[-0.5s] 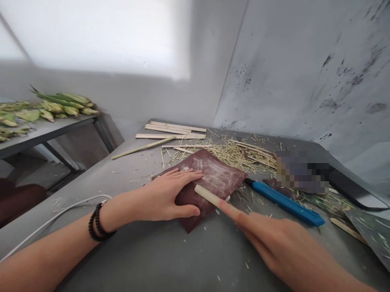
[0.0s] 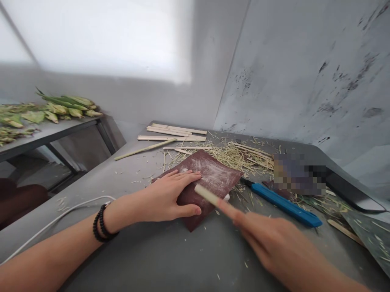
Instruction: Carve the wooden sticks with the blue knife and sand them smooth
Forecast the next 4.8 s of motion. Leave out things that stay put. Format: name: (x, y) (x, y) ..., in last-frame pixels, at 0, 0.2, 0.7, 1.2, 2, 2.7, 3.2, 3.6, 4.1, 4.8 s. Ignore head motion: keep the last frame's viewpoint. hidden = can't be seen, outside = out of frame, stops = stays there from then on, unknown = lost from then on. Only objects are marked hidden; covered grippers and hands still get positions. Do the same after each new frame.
long flat bamboo stick: hidden (209, 198) (219, 184) (218, 190) (214, 195) (218, 205) (215, 197) (209, 183) (213, 192) (210, 188)
reddish-brown sandpaper sheet: (204, 180) (204, 181) (201, 184) (199, 188) (195, 185) stops

